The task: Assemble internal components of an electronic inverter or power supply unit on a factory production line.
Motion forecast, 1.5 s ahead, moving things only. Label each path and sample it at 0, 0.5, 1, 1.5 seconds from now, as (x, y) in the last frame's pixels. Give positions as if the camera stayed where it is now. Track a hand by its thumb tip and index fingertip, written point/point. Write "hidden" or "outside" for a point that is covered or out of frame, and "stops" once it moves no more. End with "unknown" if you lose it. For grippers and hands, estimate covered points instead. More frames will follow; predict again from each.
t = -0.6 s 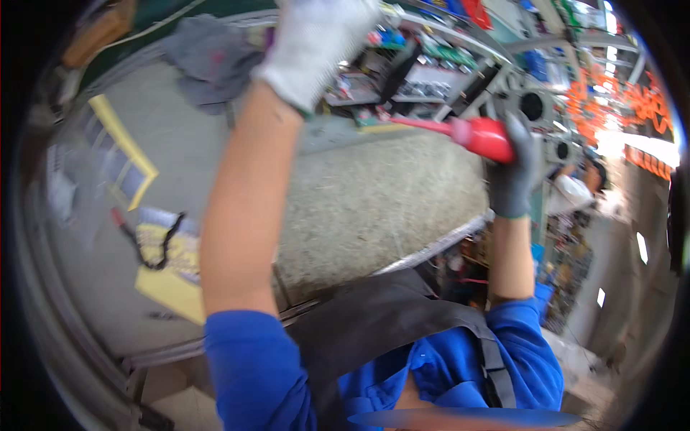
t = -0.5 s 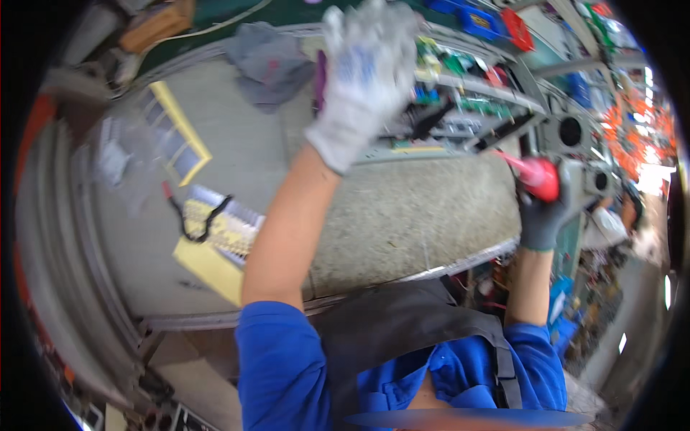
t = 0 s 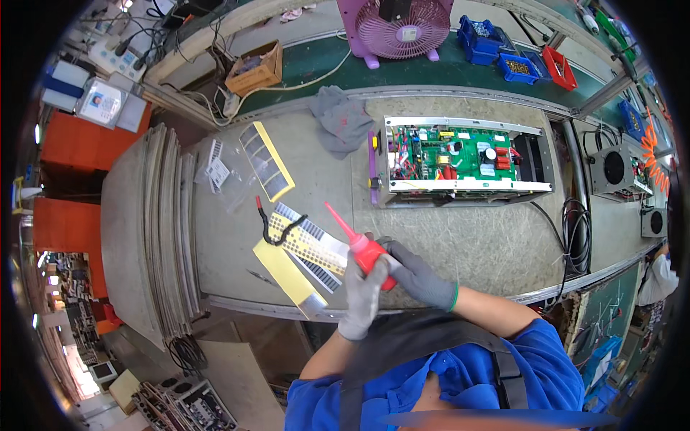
red glue squeeze bottle: (369, 256) (307, 160) (318, 141) (318, 141)
black power cord: (558, 235) (558, 235) (552, 229) (521, 215)
left hand: (380, 257)/(362, 232) (299, 170)/(300, 161) (322, 189)/(315, 171) (370, 196)/(370, 189)
right hand: (381, 272)/(379, 247) (508, 283)/(509, 281) (565, 240)/(572, 237) (532, 119)/(515, 113)

